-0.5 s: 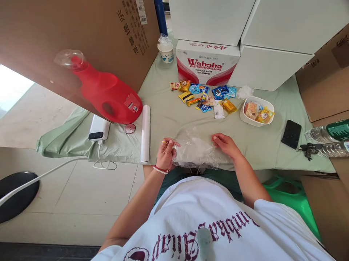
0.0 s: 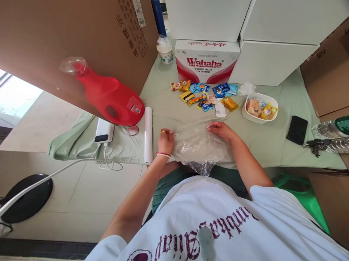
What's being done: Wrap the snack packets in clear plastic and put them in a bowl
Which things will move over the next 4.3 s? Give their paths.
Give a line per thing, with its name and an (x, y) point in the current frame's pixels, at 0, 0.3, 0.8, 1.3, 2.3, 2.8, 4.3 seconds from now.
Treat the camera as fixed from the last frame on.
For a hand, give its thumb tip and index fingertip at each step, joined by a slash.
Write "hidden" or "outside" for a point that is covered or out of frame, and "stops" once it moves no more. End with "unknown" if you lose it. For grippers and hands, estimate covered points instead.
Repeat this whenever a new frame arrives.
yellow snack packet: (230, 104) (230, 104) (230, 103) (193, 138) (195, 140) (195, 140) (186, 142)
clear plastic wrap sheet: (200, 144) (204, 139) (204, 140) (197, 145) (199, 137) (197, 138) (186, 142)
left hand: (173, 131)/(171, 132) (188, 137)/(191, 134) (191, 143)/(186, 133) (183, 146)/(177, 135) (181, 133)/(180, 132) (180, 135)/(174, 127) (188, 155)/(192, 149)
right hand: (207, 130)/(208, 130) (223, 113)/(222, 110) (229, 111)/(233, 102) (199, 145)/(198, 134) (219, 141)/(220, 145) (199, 126)/(199, 121) (188, 139)/(188, 139)

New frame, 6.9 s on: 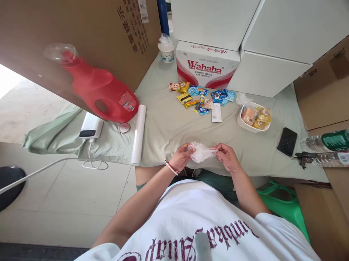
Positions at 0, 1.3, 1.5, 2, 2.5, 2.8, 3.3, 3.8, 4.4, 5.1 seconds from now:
clear plastic wrap sheet: (204, 152) (215, 123) (221, 154) (218, 151) (193, 162) (191, 153) (190, 153) (191, 151) (198, 148) (203, 167)
clear plastic wrap sheet: (195, 150) (184, 150) (194, 135) (232, 105) stops
left hand: (197, 149)/(192, 148) (188, 150)/(183, 145) (200, 134)/(195, 131) (213, 128)/(211, 137) (184, 151)/(182, 155) (185, 152)/(182, 152) (187, 161)/(185, 152) (185, 147)/(183, 151) (176, 141)/(174, 145) (186, 148)/(184, 151)
right hand: (213, 152)/(217, 153) (228, 130)/(231, 134) (239, 155)/(241, 158) (228, 161)/(229, 163) (206, 170)/(207, 174) (201, 173)/(198, 177) (196, 156)/(197, 153) (200, 148)/(199, 148) (226, 145)/(226, 147) (204, 155)/(193, 143)

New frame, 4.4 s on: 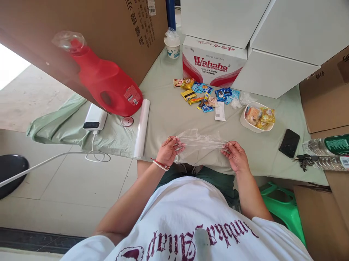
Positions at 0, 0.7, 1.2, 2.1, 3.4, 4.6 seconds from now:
clear plastic wrap sheet: (201, 145) (205, 163) (204, 158) (198, 153) (197, 150) (203, 150)
left hand: (179, 137)/(176, 140) (189, 143)/(186, 147) unknown
right hand: (228, 143)/(228, 146) (206, 151)/(196, 140) (200, 144)/(196, 134) (211, 151)/(207, 149) (206, 134)/(205, 135) (197, 127)/(199, 126)

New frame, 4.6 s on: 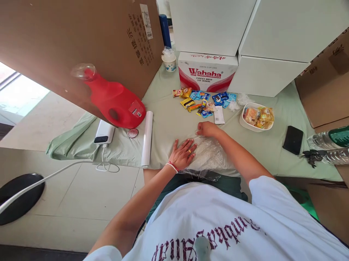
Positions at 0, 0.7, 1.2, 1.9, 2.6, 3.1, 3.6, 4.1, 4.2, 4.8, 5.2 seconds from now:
yellow snack packet: (186, 92) (186, 92) (185, 92) (199, 138) (193, 142) (194, 142) (194, 142) (194, 142) (194, 142) (190, 141) (198, 142)
clear plastic wrap sheet: (206, 154) (200, 144) (199, 143) (199, 147) (196, 147) (197, 149) (196, 139) (196, 140) (195, 140) (193, 143) (198, 142)
left hand: (194, 154)/(198, 145) (182, 149)/(183, 136) (182, 152)/(182, 138) (183, 152)/(181, 137) (181, 153)/(178, 139) (177, 165)/(180, 156) (176, 139)/(175, 140) (177, 137)/(174, 133) (177, 137)/(175, 136) (184, 134)/(184, 136) (196, 150)/(200, 142)
right hand: (198, 132)/(200, 131) (205, 142)/(201, 137) (187, 98)/(188, 93) (207, 140)/(209, 143) (198, 146)/(195, 137) (213, 167)/(208, 162) (218, 137)/(217, 140) (196, 130)/(194, 126) (195, 130)/(192, 129) (194, 147)/(189, 147) (205, 143)/(203, 137)

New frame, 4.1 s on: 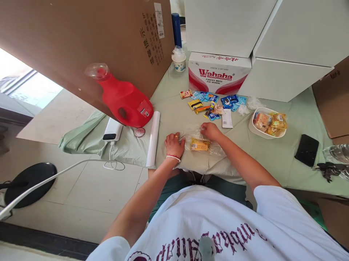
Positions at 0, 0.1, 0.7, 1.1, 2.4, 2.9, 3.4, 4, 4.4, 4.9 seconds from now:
yellow snack packet: (200, 145) (200, 145) (196, 144) (204, 146) hidden (269, 118) (272, 118) (277, 118) stops
clear plastic wrap sheet: (202, 143) (201, 143) (199, 147) (204, 146) hidden (269, 118) (273, 118) (278, 118) stops
clear plastic wrap sheet: (243, 110) (243, 110) (243, 110) (243, 110) (243, 110) (243, 110) (243, 110) (242, 109) (232, 117) (221, 162)
left hand: (183, 139)/(180, 135) (182, 139)/(181, 138) (190, 137)/(190, 139) (202, 154)/(206, 146) (184, 151)/(186, 150) (183, 151)/(186, 150) (183, 151)/(186, 150) (183, 151)/(186, 150) (183, 152)/(187, 151) (212, 162)/(210, 149)
right hand: (202, 132)/(200, 128) (201, 132)/(198, 132) (199, 151)/(194, 150) (211, 147)/(209, 141) unknown

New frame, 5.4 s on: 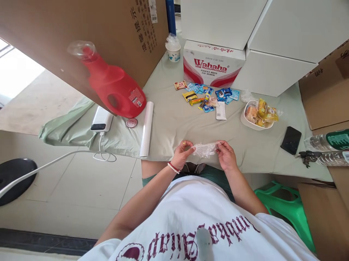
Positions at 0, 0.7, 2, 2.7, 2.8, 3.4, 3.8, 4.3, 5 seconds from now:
clear plastic wrap sheet: (205, 150) (215, 150) (204, 149) (204, 149) (204, 148) (212, 158) (205, 153) (201, 139) (197, 140)
right hand: (218, 143)/(218, 143) (227, 141)/(224, 142) (205, 143)/(204, 143) (217, 139)/(215, 142) (219, 141)/(216, 143) (216, 153)/(211, 136) (214, 136)/(214, 137) (218, 124)/(220, 122) (205, 102)/(199, 100)

